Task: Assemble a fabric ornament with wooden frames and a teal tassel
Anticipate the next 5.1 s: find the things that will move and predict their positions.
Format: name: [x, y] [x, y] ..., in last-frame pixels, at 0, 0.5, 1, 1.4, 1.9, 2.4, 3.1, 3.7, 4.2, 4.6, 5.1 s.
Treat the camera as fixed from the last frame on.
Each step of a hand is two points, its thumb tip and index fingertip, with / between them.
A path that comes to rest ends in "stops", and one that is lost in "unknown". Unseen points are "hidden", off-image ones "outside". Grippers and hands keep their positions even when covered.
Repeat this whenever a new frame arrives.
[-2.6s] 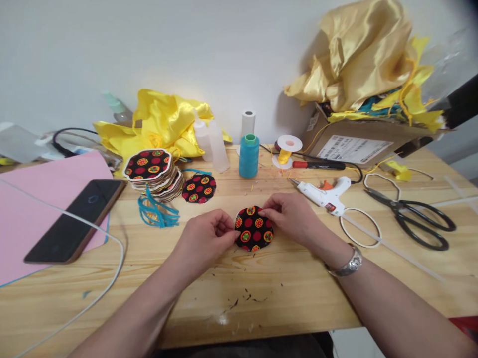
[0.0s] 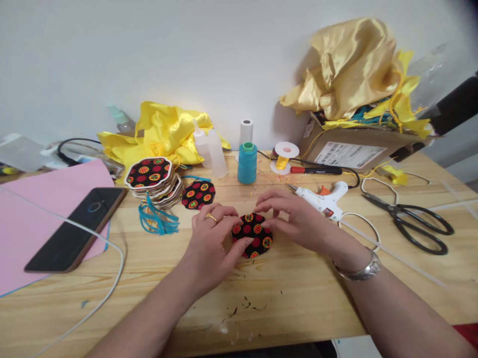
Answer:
left hand: [247, 236]/[245, 225] [253, 242]/[259, 228] [250, 241]/[256, 227] [245, 238]/[255, 228] [241, 231]/[249, 216] [236, 237]/[249, 224] [244, 245]/[249, 219] [247, 245]/[244, 207] [241, 243]/[249, 222] [241, 243]/[248, 223] [237, 246]/[258, 241]
right hand: [265, 220]/[254, 217] [271, 216]/[263, 222] [267, 222]/[265, 227] [268, 224]/[265, 227] [267, 223]/[263, 222] [260, 245]/[249, 234] [258, 246]/[248, 235] [262, 247]/[255, 227] [263, 236]/[247, 228] [264, 238]/[247, 228] [274, 228]/[254, 241]

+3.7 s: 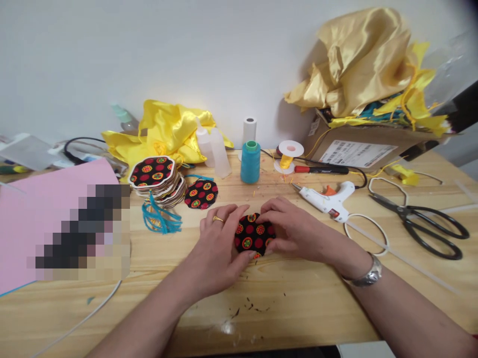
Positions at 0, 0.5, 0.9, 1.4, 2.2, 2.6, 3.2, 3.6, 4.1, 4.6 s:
left hand: [250, 246]/[247, 207] [243, 243]/[252, 222] [243, 244]/[251, 223] [239, 246]/[261, 241] [230, 225]/[239, 215] [229, 222]/[234, 220] [233, 230]/[237, 233] [229, 224]/[231, 208] [226, 221]/[228, 204] [246, 226]/[248, 222]
right hand: [265, 247]/[258, 227] [266, 237]/[249, 228] [267, 238]/[249, 228] [277, 229]/[257, 242] [269, 229]/[257, 223] [261, 238]/[252, 235] [271, 225]/[266, 234] [261, 264]/[250, 204] [259, 265]/[245, 211] [257, 266]/[251, 196]

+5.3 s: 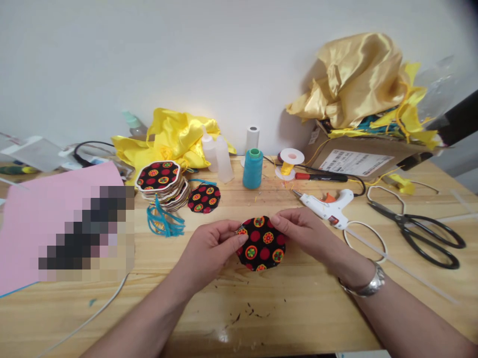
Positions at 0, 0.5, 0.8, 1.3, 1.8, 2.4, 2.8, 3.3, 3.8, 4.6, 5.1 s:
black patterned fabric octagon on a wooden frame: [261, 244] [255, 237] [255, 236] [265, 249] [267, 243] [267, 243] [267, 242] [266, 245] [268, 243] [263, 238] [257, 223]
left hand: [253, 236]/[257, 228] [244, 229]/[247, 222] [244, 228]/[246, 220] [256, 241]/[261, 235] [240, 227]/[244, 226] [248, 232]/[255, 236] [245, 232]/[247, 237] [243, 241]/[245, 242] [245, 231]/[248, 232] [248, 230]/[246, 235] [245, 224]/[245, 218]
right hand: [267, 218]/[276, 240] [260, 239]/[269, 252] [273, 215]/[270, 244] [257, 244]/[254, 244] [255, 236]/[253, 238] [256, 237]/[255, 241] [256, 235]/[255, 238] [258, 238]/[267, 244] [257, 237]/[261, 240] [268, 215]/[269, 230] [260, 237]/[264, 244]

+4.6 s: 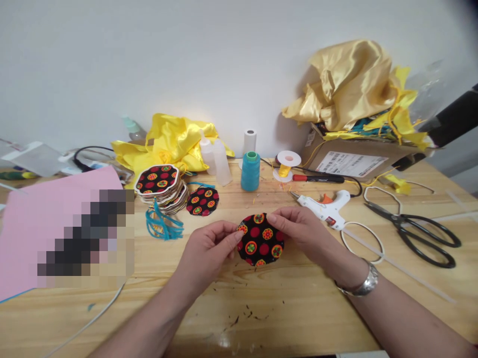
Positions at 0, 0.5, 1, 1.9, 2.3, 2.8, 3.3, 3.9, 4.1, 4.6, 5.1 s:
black patterned fabric octagon on a wooden frame: [261, 240] [254, 225] [254, 226] [254, 226] [258, 232] [258, 233] [260, 238] [257, 248] [256, 249] [261, 254] [257, 254]
left hand: [246, 232]/[244, 238] [242, 226]/[243, 221] [253, 242]/[246, 214] [255, 242]/[254, 229] [255, 246]/[255, 233] [256, 249]/[257, 235] [246, 231]/[248, 225] [243, 234]/[246, 233] [239, 236]/[243, 236] [235, 233]/[238, 233] [240, 237]/[234, 261]
right hand: [265, 217]/[266, 232] [257, 239]/[262, 246] [256, 240]/[262, 246] [256, 240]/[262, 248] [267, 211]/[270, 232] [267, 213]/[277, 233] [264, 217]/[271, 230] [263, 222]/[269, 239] [262, 223]/[265, 236] [272, 216]/[274, 233] [263, 214]/[285, 234]

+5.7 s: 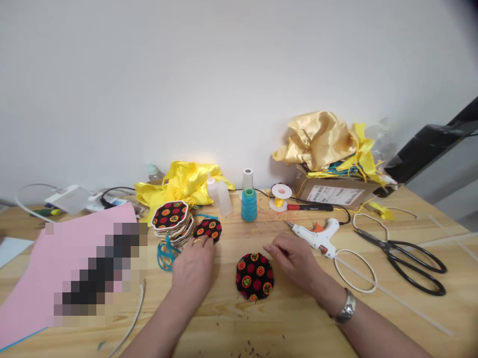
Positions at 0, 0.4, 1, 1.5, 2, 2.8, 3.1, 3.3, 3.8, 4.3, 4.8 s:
black patterned fabric octagon piece: [208, 231] [238, 234] [255, 259] [253, 257] [253, 260] [250, 287] [249, 288] [249, 288] [251, 288] [239, 264] [240, 264]
left hand: [208, 248]/[213, 247] [227, 241]/[229, 243] [247, 257]/[250, 253] [242, 252]/[245, 256] [239, 251]/[245, 254] [253, 267]/[259, 260] [253, 269]/[260, 263] [253, 270]/[263, 265] [255, 266]/[262, 264] [239, 246]/[241, 244] [236, 246]/[239, 242]
right hand: [267, 246]/[278, 261] [270, 243]/[267, 247] [265, 247]/[265, 256] [269, 238]/[273, 258] [266, 247]/[266, 257] [263, 264]/[257, 262] [262, 267]/[255, 266] [262, 267]/[257, 270] [264, 254]/[265, 265] [268, 245]/[267, 250] [260, 264]/[261, 278]

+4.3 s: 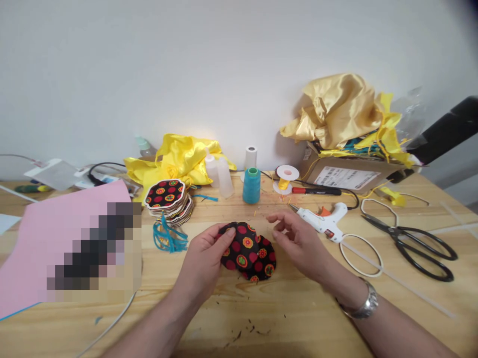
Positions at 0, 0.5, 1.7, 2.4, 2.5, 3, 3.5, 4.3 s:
black patterned fabric octagon on a wooden frame: [261, 266] [261, 266] [261, 266] [261, 266] [261, 266] [261, 266] [261, 266] [257, 258]
black patterned fabric octagon piece: [239, 247] [240, 246] [258, 243] [252, 269] [255, 277] [261, 279] [213, 220] [212, 218]
left hand: [239, 228]/[241, 226] [236, 228]/[239, 224] [247, 237]/[250, 223] [257, 250]/[260, 255] [260, 257]/[264, 265] [260, 256]/[269, 267] [222, 221]/[210, 197] [234, 234]/[237, 213]
right hand: [271, 228]/[269, 233] [262, 246]/[262, 261] [267, 237]/[267, 240] [264, 246]/[254, 241] [261, 254]/[249, 248] [277, 227]/[278, 242] [262, 245]/[265, 234] [263, 288]/[247, 238]

